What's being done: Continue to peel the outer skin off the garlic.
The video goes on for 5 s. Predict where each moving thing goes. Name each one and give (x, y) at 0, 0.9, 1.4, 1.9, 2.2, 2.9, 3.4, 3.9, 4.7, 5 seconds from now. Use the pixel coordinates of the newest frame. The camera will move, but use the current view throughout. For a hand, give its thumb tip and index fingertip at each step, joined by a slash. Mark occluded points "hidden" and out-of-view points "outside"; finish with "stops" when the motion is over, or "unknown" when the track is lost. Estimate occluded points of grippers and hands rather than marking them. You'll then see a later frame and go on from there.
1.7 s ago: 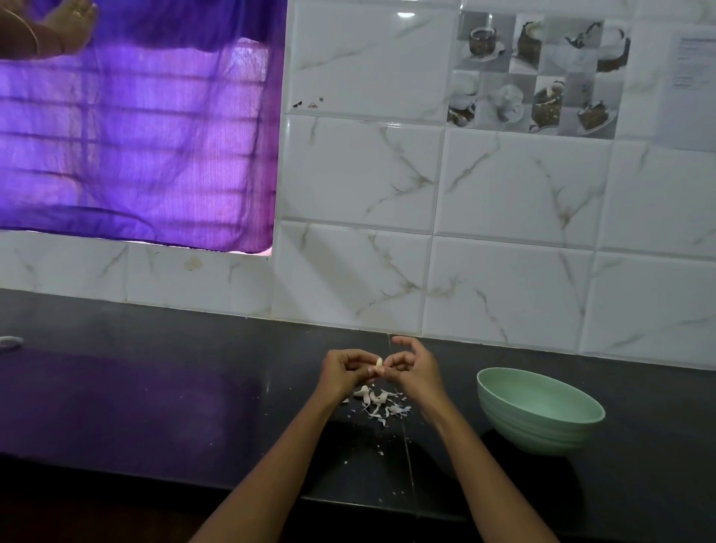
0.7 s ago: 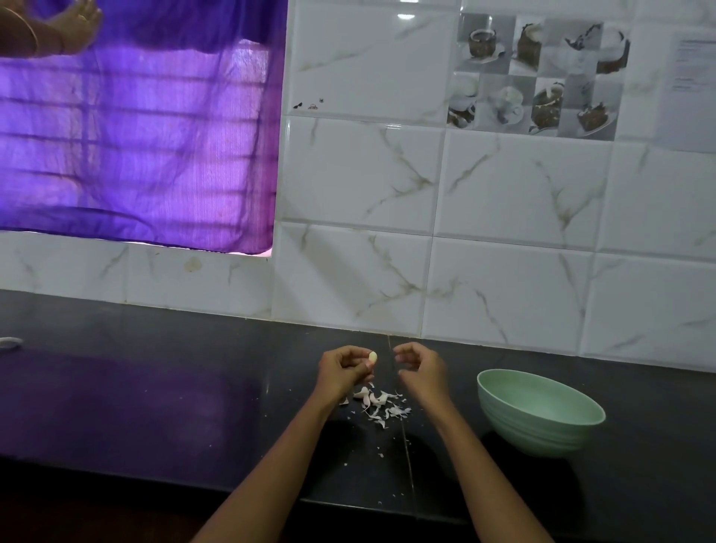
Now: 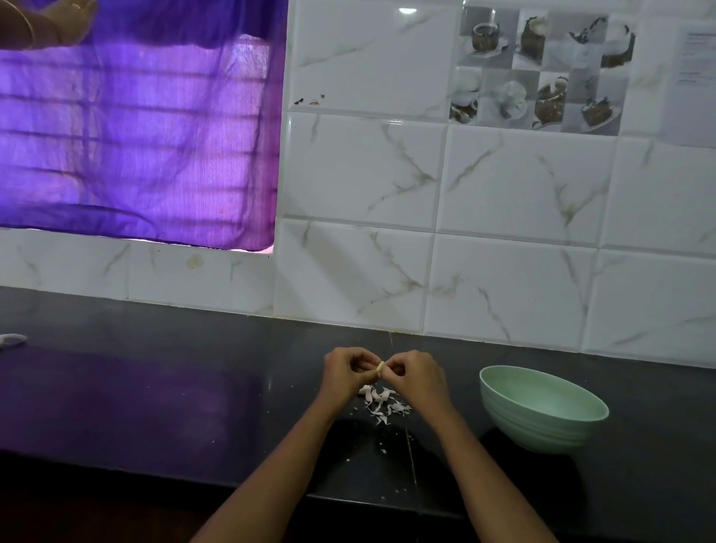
left hand: (382, 375)/(381, 366) (371, 364)/(379, 362) (372, 359)/(377, 355) (383, 369)/(388, 354) (378, 370)/(384, 350) (375, 371)/(377, 355) (376, 371)/(376, 356) (375, 367)/(371, 349) (383, 373)/(380, 357) (379, 369)/(375, 354)
right hand: (380, 365)/(379, 368) (380, 367)/(377, 357) (372, 363)/(376, 360) (380, 368)/(386, 364) (378, 368)/(384, 365) (380, 366)/(391, 356) (384, 366)/(391, 360) (379, 363)/(380, 369) (384, 368)/(383, 375) (391, 364)/(390, 373)

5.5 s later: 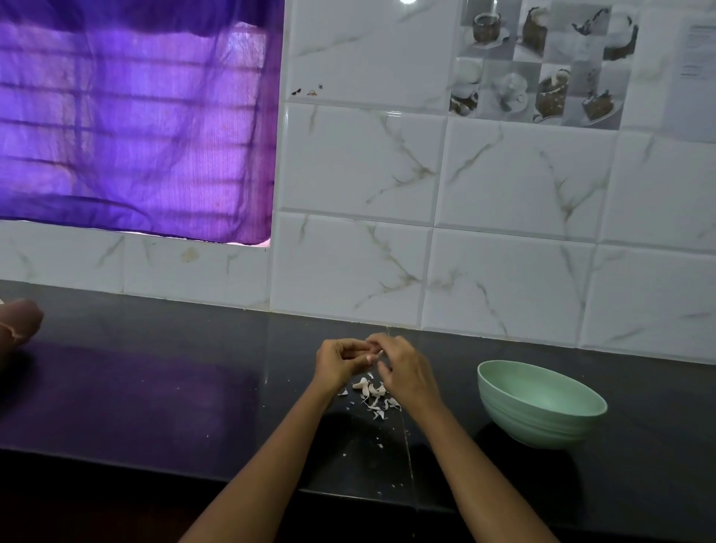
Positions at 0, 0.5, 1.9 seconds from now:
left hand: (373, 362)/(374, 351) (376, 362)/(383, 343) (381, 355)/(388, 369)
right hand: (379, 359)/(368, 340) (378, 356)/(387, 348) (391, 351)/(386, 365)

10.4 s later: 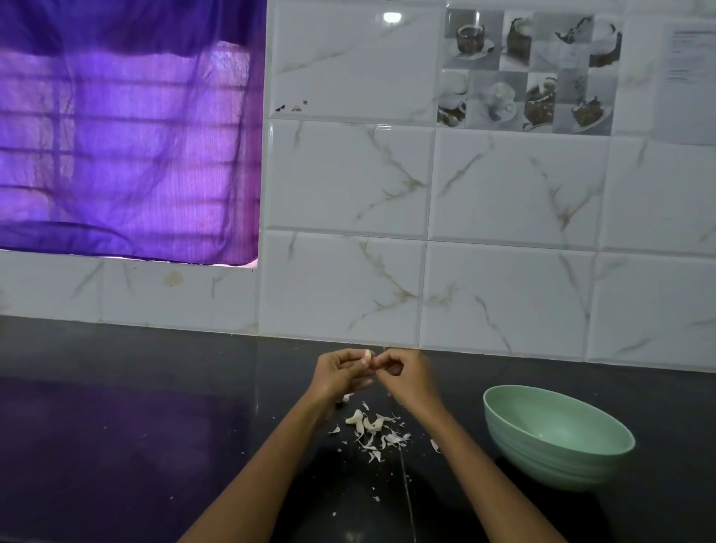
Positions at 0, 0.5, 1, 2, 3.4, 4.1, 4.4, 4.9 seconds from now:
pale garlic clove: (368, 356) (368, 367) (372, 368) (369, 374) (373, 374) (366, 377) (363, 383) (363, 388)
right hand: (369, 367)/(368, 367) (371, 362)/(368, 357) (381, 363)/(379, 368) (377, 378)/(362, 341) (382, 375)/(368, 338) (373, 376)/(360, 340) (368, 380)/(354, 342) (373, 383)/(355, 346)

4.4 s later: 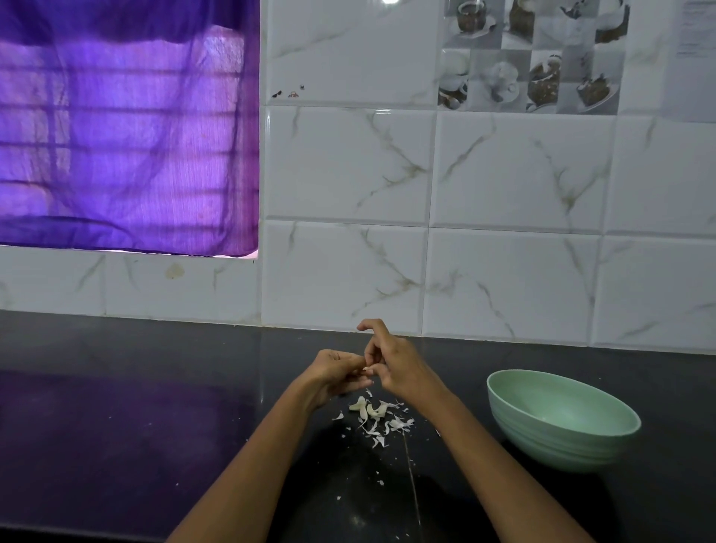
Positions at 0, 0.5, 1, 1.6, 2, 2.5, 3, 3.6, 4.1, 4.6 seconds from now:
pale garlic clove: (366, 368) (367, 374) (364, 356) (379, 357) (380, 354) (366, 355) (365, 355) (373, 349) (377, 350) (372, 346)
left hand: (371, 361)/(375, 373) (369, 369)/(372, 372) (363, 353)/(367, 356) (377, 362)/(381, 356) (377, 351)/(383, 352) (366, 345)/(373, 357) (362, 352)/(367, 356) (369, 349)/(372, 347) (374, 351)/(378, 350) (366, 345)/(373, 346)
right hand: (371, 366)/(356, 328) (377, 369)/(358, 332) (370, 346)/(378, 358) (379, 362)/(383, 378) (386, 355)/(384, 371) (374, 348)/(373, 353) (366, 349)/(371, 353) (371, 347)/(375, 355) (381, 354)/(378, 357) (385, 345)/(375, 349)

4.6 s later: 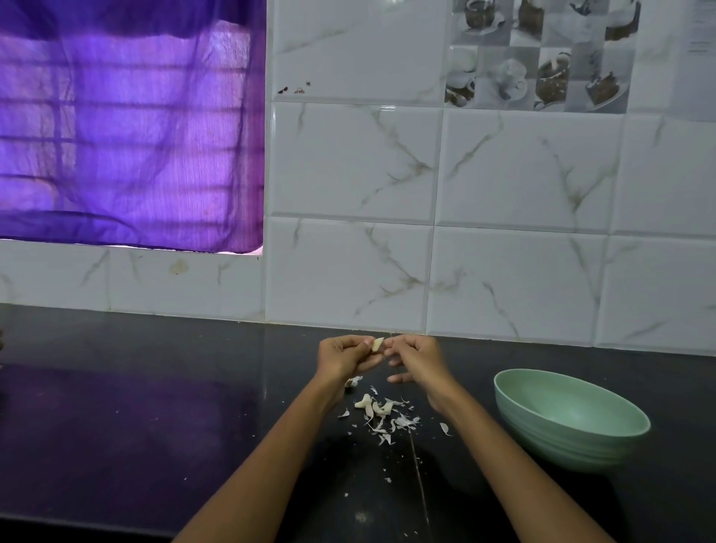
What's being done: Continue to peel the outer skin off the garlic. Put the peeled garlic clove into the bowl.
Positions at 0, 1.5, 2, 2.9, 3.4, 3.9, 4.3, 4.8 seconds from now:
pale garlic clove: (378, 344) (384, 352) (393, 355) hidden hidden hidden hidden hidden
unpeeled garlic piece: (354, 382) (354, 382) (354, 382) (354, 382) (355, 384) (355, 382) (376, 370) (378, 378)
left hand: (372, 343)/(379, 344) (384, 352)/(387, 357) (389, 347)/(398, 357) (499, 387)/(492, 407) (336, 386)/(345, 374) (353, 383)/(355, 380) (362, 376)/(364, 381) (373, 378)/(375, 378)
right hand: (391, 343)/(381, 347) (389, 351)/(379, 350) (388, 353)/(390, 352) (538, 358)/(528, 362) (396, 378)/(378, 374) (385, 389)/(358, 390) (381, 366)/(369, 367) (376, 379)/(375, 370)

